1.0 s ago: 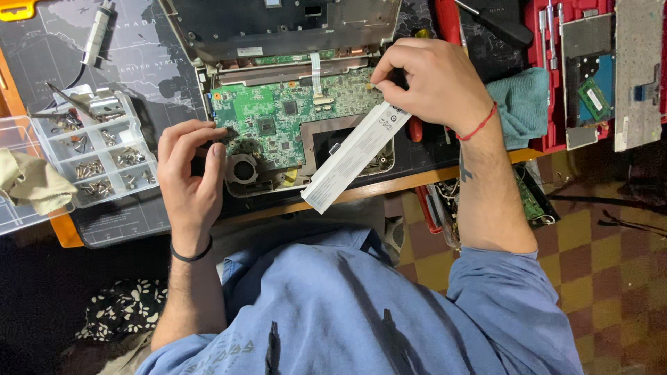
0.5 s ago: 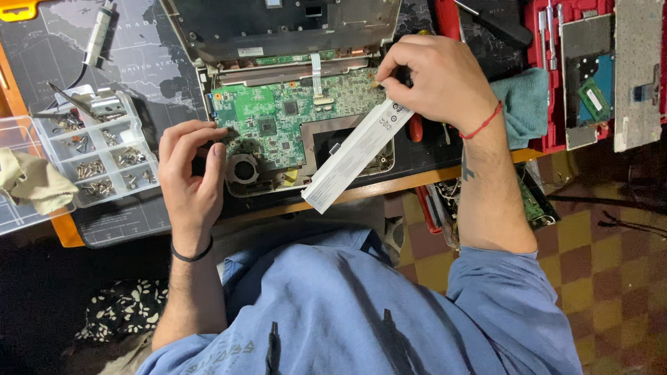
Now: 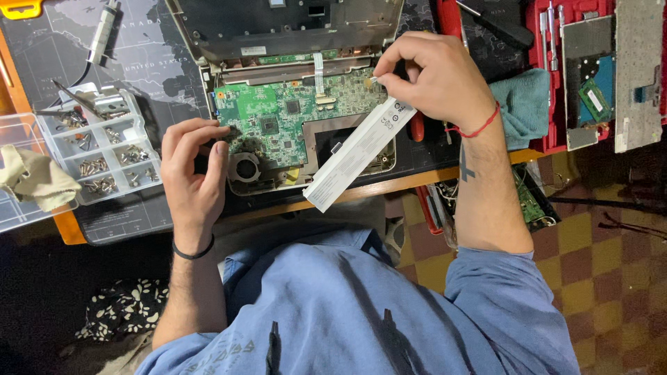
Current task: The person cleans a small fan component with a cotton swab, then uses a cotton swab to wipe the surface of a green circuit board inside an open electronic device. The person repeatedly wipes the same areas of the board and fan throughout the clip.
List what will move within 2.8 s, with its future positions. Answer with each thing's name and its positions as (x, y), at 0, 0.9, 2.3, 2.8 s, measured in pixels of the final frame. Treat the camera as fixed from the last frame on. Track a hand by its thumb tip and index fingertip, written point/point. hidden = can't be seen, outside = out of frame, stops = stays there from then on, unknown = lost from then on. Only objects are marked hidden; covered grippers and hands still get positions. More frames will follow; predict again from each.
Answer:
small yellowish strip with a silver end: (372, 81) (323, 198) (270, 269) (273, 266)
left hand: (219, 139)/(226, 133) (250, 188)/(253, 180) (268, 279)/(261, 272) (264, 266)/(265, 269)
right hand: (383, 72)/(382, 77) (330, 194)/(332, 184) (292, 253)/(288, 258) (285, 254)/(280, 261)

